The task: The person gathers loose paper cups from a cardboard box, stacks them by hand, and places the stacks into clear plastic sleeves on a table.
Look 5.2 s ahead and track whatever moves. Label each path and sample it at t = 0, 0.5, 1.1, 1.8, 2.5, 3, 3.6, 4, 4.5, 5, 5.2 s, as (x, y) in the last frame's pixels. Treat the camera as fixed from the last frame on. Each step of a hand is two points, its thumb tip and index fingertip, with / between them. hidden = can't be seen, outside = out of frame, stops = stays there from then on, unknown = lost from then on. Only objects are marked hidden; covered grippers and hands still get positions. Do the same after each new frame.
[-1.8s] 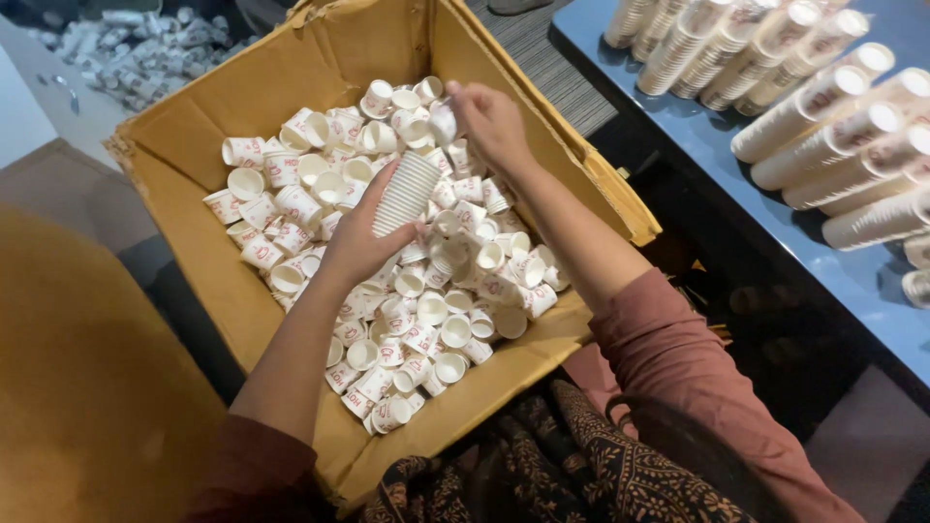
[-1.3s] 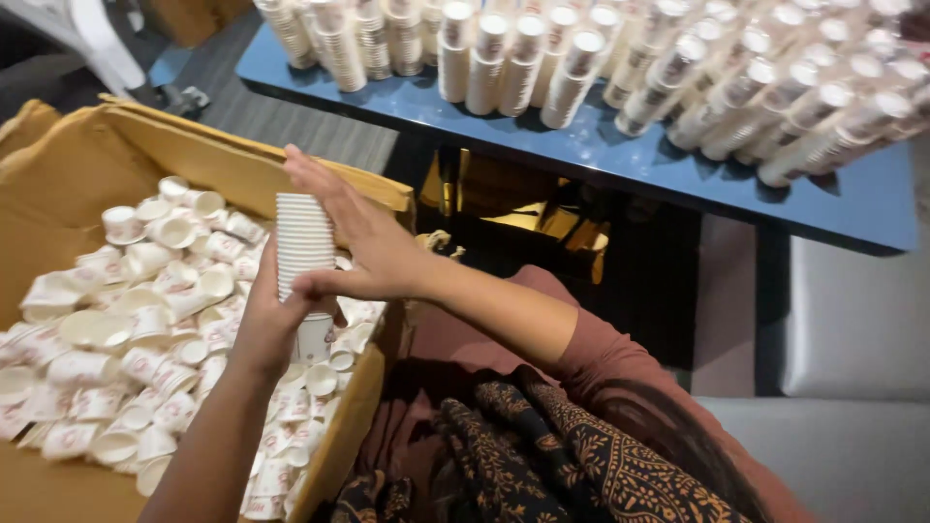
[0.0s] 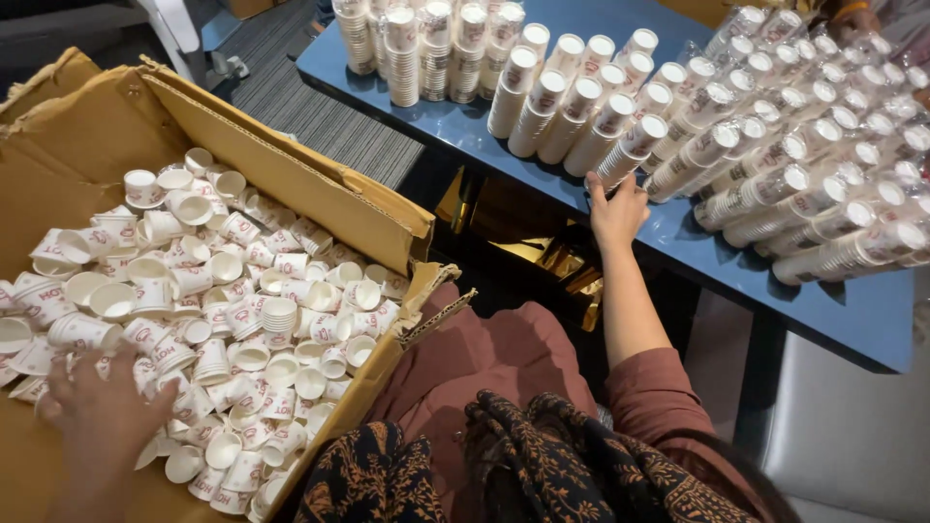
bunch of clear plastic sleeves: hidden hidden hidden hidden (82, 228) (156, 195) (233, 237) (149, 169) (242, 314) stops
left hand: (173, 385)/(127, 353) (144, 250)/(72, 214) (231, 294)/(227, 279) (234, 234)/(235, 218) (193, 230)/(183, 203) (139, 214)/(110, 221) (200, 251)/(201, 256) (146, 230)/(159, 206) (129, 265)/(105, 248) (109, 281)/(101, 267) (102, 251)/(52, 200)
right hand: (587, 175)/(620, 168) (369, 203)/(355, 171) (312, 338)/(288, 318) (313, 338)/(284, 323) (300, 340)/(281, 319) (302, 330)/(287, 309) (286, 325)/(274, 304) (285, 280)/(282, 234) (284, 239)/(261, 176) (276, 249)/(268, 195) (301, 263)/(275, 221)

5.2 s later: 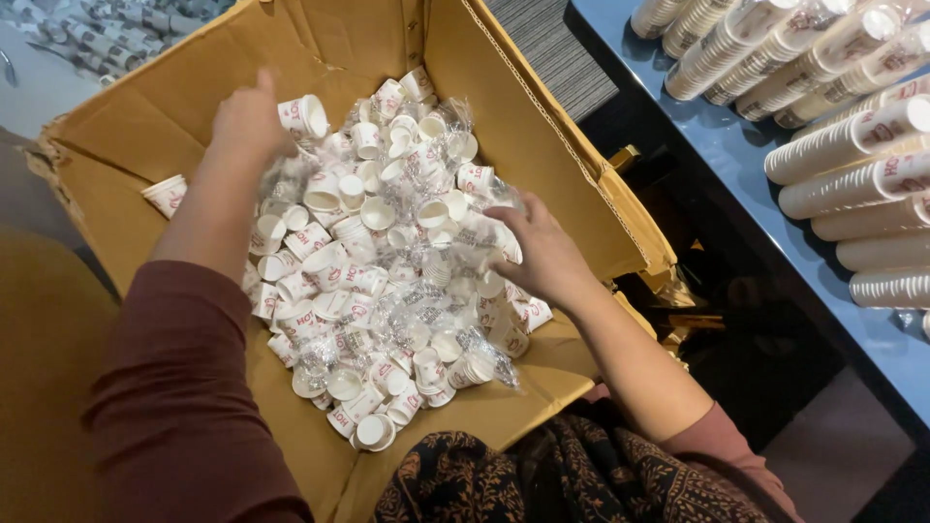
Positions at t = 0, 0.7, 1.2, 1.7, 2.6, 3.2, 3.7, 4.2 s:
stack of white paper cups: (891, 288) (891, 288) (891, 288) (891, 288) (891, 288) (891, 288) (891, 288) (912, 299)
clear plastic sleeve: hidden (552, 353) (563, 412) outside outside outside outside outside
bunch of clear plastic sleeves: (414, 298) (373, 277) (375, 230) stops
left hand: (293, 153)/(268, 82) (362, 269)/(352, 235) (475, 439)/(445, 381) (482, 502)/(446, 457) (924, 441)/outside outside outside outside/(929, 286)
right hand: (496, 269)/(488, 213) (576, 323)/(642, 286) (541, 344)/(551, 329) (823, 440)/(852, 407) outside outside outside outside

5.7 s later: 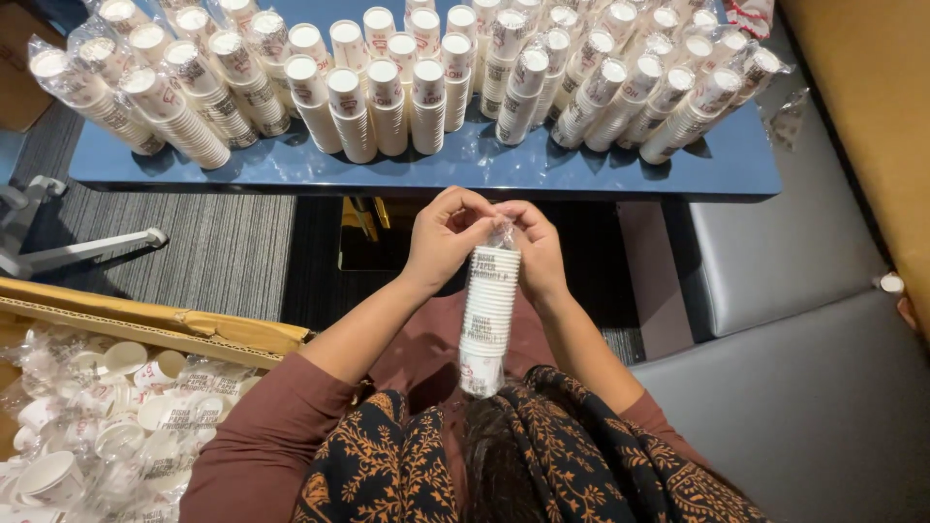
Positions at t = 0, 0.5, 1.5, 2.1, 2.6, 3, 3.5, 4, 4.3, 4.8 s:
stack of white paper cups: (488, 317) (502, 301) (553, 140) (544, 147) stops
stack of white paper cups: (352, 116) (352, 116) (352, 116) (352, 116) (352, 116) (352, 116) (352, 116) (352, 116) (352, 116) (354, 162)
clear plastic sleeve: (490, 302) (502, 294) (554, 139) (544, 147) stops
clear plastic sleeve: hidden hidden hidden (122, 466) (96, 422) (362, 369) (454, 283) (337, 182) (363, 199) (344, 164)
left hand: (496, 222)/(491, 217) (525, 290)/(515, 248) (42, 322)/(78, 313) (138, 480)/(124, 481) (84, 465)/(109, 442) (324, 277)/(361, 265) (380, 256)/(379, 254) (314, 107)/(314, 112) (335, 135)/(335, 140) (327, 142)/(341, 144)
right hand: (502, 221)/(497, 213) (537, 221)/(522, 217) (509, 187)/(569, 149) (333, 350)/(326, 327) (303, 374)/(283, 303) (443, 276)/(425, 279) (417, 225)/(402, 229) (367, 115)/(361, 99) (380, 114)/(374, 109) (385, 149)/(373, 143)

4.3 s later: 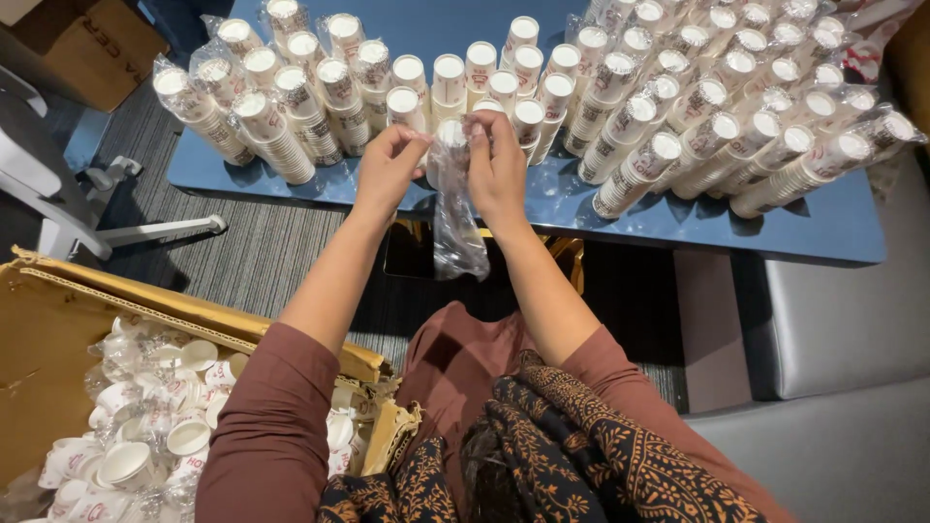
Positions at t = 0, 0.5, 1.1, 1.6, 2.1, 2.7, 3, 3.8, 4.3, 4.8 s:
stack of white paper cups: (449, 153) (434, 168) (448, 192) (451, 308) (461, 301) (515, 263) (666, 247) (664, 194) stops
clear plastic sleeve: (455, 211) (431, 173) (455, 189) (451, 305) (461, 297) (515, 263) (670, 247) (664, 194) stops
left hand: (425, 142)/(424, 147) (412, 147)/(424, 150) (423, 179)/(418, 186) (440, 211)/(432, 213) (476, 239)/(457, 224) (466, 228)/(468, 235) (522, 260)/(528, 252) (74, 511)/(50, 501) (219, 463)/(200, 442) (342, 440)/(334, 422)
right hand: (477, 126)/(471, 120) (468, 158)/(456, 152) (467, 186)/(461, 176) (490, 217)/(479, 214) (486, 235)/(483, 229) (496, 348)/(549, 252) (610, 259)/(660, 226) (629, 257)/(660, 243) (224, 514)/(197, 498) (369, 346)/(348, 313)

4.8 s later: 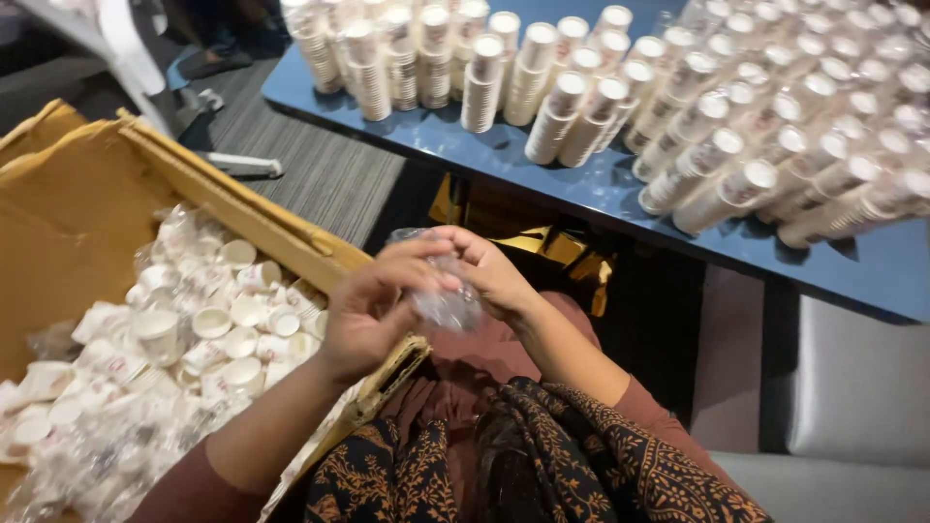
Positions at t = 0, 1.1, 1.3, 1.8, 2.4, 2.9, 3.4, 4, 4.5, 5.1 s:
stack of white paper cups: (554, 118) (554, 118) (554, 118) (554, 118) (554, 118) (554, 118) (555, 155) (620, 180) (536, 231) (543, 246)
clear plastic sleeve: (440, 288) (560, 201) (531, 221) (581, 206) (563, 117) (597, 95) (564, 136) (642, 188) (514, 249) (537, 245)
left hand: (430, 308)/(431, 287) (559, 204)/(565, 208) (572, 142)/(565, 134) (584, 135)/(584, 145) (571, 99)/(576, 91) (558, 117)/(564, 120) (537, 147)/(535, 157) (565, 141)/(567, 144) (561, 148)/(562, 147) (594, 194)/(597, 174)
right hand: (444, 263)/(426, 235) (602, 224)/(589, 206) (605, 183)/(606, 171) (621, 137)/(631, 116) (599, 136)/(605, 125) (592, 147)/(591, 137) (572, 169)/(569, 168) (593, 193)/(595, 179) (605, 187)/(608, 180) (591, 193)/(588, 181)

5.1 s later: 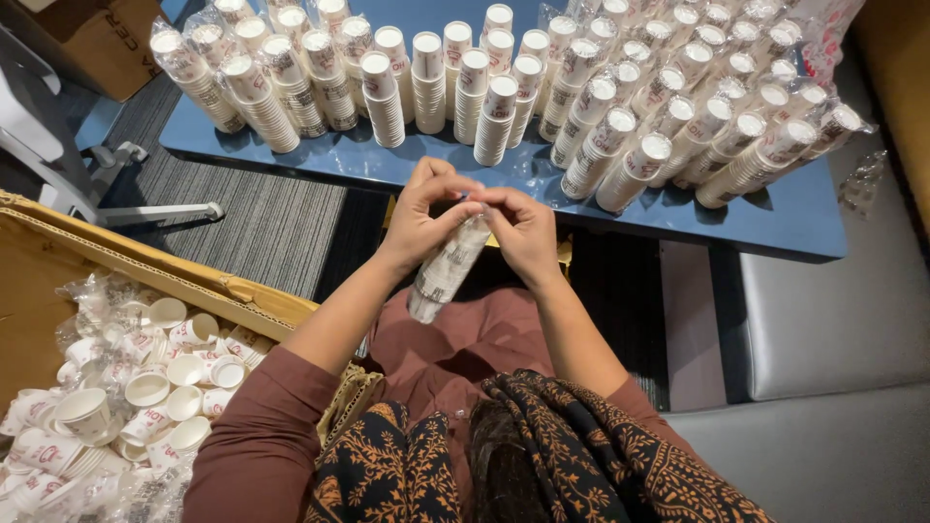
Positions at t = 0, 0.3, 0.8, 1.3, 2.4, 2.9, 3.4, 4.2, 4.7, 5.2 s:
stack of white paper cups: (449, 266) (464, 268) (537, 283) (677, 184) hidden (661, 185) stops
clear plastic sleeve: (449, 263) (460, 266) (533, 287) (674, 185) hidden (661, 185) stops
clear plastic sleeve: hidden hidden hidden hidden hidden (15, 346) (384, 290) (440, 306) (400, 325) (388, 263)
left hand: (476, 211)/(476, 191) (485, 233)/(467, 216) (513, 219)/(523, 228) (395, 256)/(399, 233) outside/(139, 504) (14, 428)/(9, 422) (352, 321)/(353, 317) (410, 252)/(411, 245) (386, 235)/(379, 233) (339, 223)/(327, 217)
right hand: (481, 207)/(475, 196) (490, 220)/(484, 228) (499, 271)/(533, 234) (644, 213)/(677, 198) (251, 444)/(244, 428) (239, 390)/(210, 329) (387, 272)/(378, 225) (444, 264)/(448, 238) (432, 290)/(424, 234) (431, 296)/(428, 281)

